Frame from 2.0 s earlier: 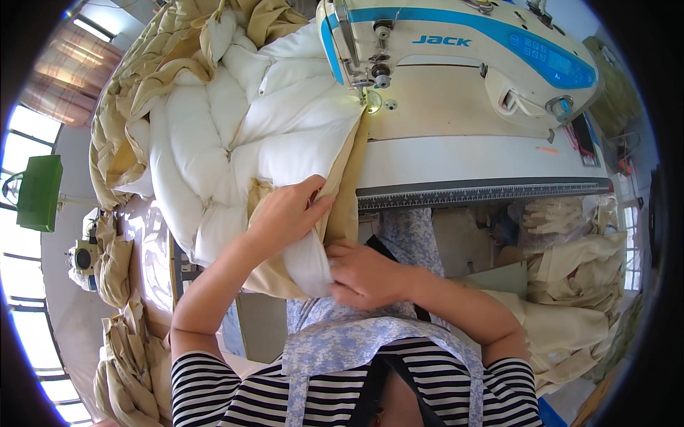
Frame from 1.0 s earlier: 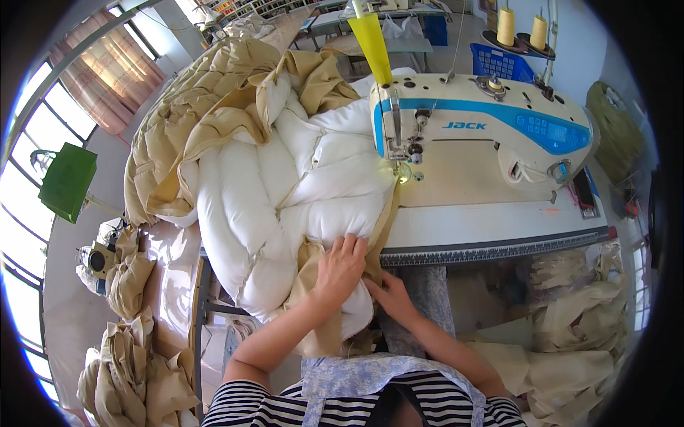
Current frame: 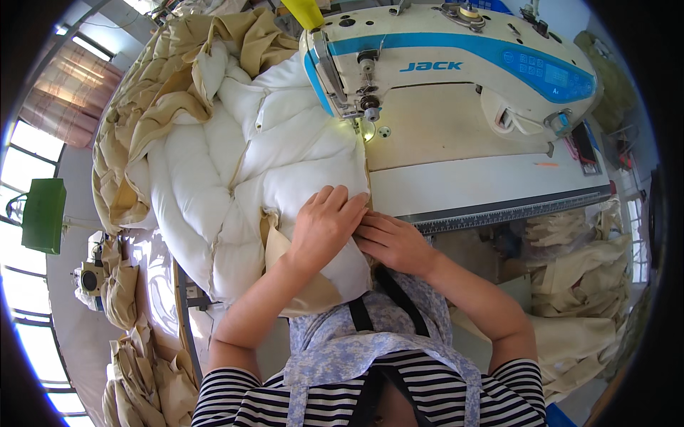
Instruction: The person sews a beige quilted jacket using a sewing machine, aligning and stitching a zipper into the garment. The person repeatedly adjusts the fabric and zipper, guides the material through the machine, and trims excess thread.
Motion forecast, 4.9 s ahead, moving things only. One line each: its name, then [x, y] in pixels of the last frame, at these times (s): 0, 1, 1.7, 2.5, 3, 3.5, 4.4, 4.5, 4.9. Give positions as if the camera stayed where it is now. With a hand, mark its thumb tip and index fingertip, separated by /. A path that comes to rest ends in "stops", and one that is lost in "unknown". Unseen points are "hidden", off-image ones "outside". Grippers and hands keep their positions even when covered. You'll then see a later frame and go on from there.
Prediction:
beige quilted jacket with white lining: [244, 160] [246, 160] [244, 153] [253, 155] [248, 159] [240, 141] stops
left hand: [353, 211]/[358, 200] [351, 200]/[363, 189] [349, 228]/[348, 220] [362, 219]/[363, 211] [357, 206]/[359, 198] [345, 160]/[350, 147] [335, 211]/[341, 192] [340, 213]/[352, 190] [356, 210]/[363, 203]
right hand: [367, 249]/[355, 238] [364, 246]/[360, 237] [369, 262]/[363, 256] [372, 273]/[356, 263] [373, 257]/[351, 248] [365, 224]/[345, 218] [355, 301]/[340, 293] [356, 304]/[344, 296] [350, 307]/[351, 298]

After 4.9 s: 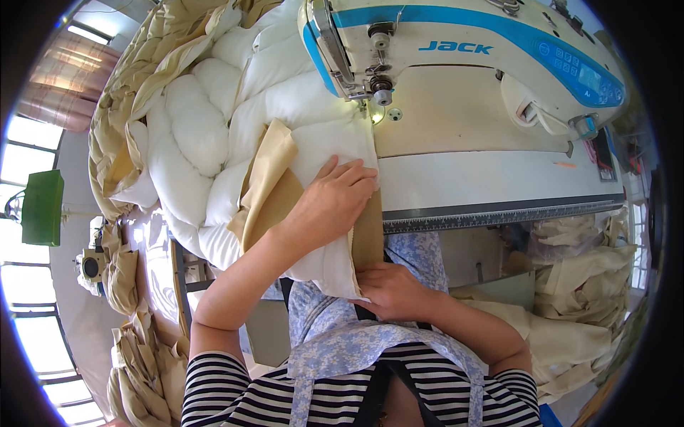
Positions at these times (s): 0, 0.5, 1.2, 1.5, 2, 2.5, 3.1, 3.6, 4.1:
beige quilted jacket with white lining: [237, 123] [233, 118] [214, 118] [206, 137] [174, 140] [188, 140] [207, 129] stops
left hand: [361, 198]/[369, 191] [361, 168]/[371, 158] [214, 118]/[185, 109] [178, 191]/[178, 185] [102, 87]/[77, 82] [267, 214]/[278, 206] [297, 139]/[302, 128] [298, 134]/[301, 124] [300, 140]/[304, 127]
right hand: [351, 301]/[352, 290] [357, 271]/[354, 259] [369, 248]/[365, 237] [390, 222]/[387, 218] [343, 237]/[342, 234] [338, 232]/[328, 225] [310, 231]/[306, 224] [334, 248]/[331, 222] [368, 223]/[355, 199]

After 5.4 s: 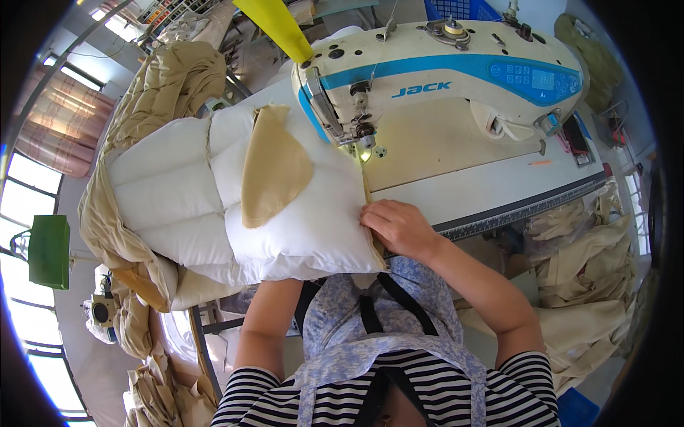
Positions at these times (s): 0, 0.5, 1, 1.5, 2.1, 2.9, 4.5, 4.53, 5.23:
left hand: [301, 185]/[303, 173] [296, 190]/[299, 178] [299, 193]/[300, 180] [303, 186]/[305, 173] [305, 178]/[306, 166] [359, 185]/[362, 184] [354, 208]/[360, 200] [354, 206]/[360, 198] [347, 210]/[337, 206]
right hand: [372, 228]/[367, 223] [371, 228]/[366, 222] [370, 228]/[365, 223] [371, 229]/[367, 224] [372, 229]/[366, 225] [370, 230]/[366, 223] [359, 267]/[362, 262] [359, 265]/[362, 260] [357, 249]/[355, 240]

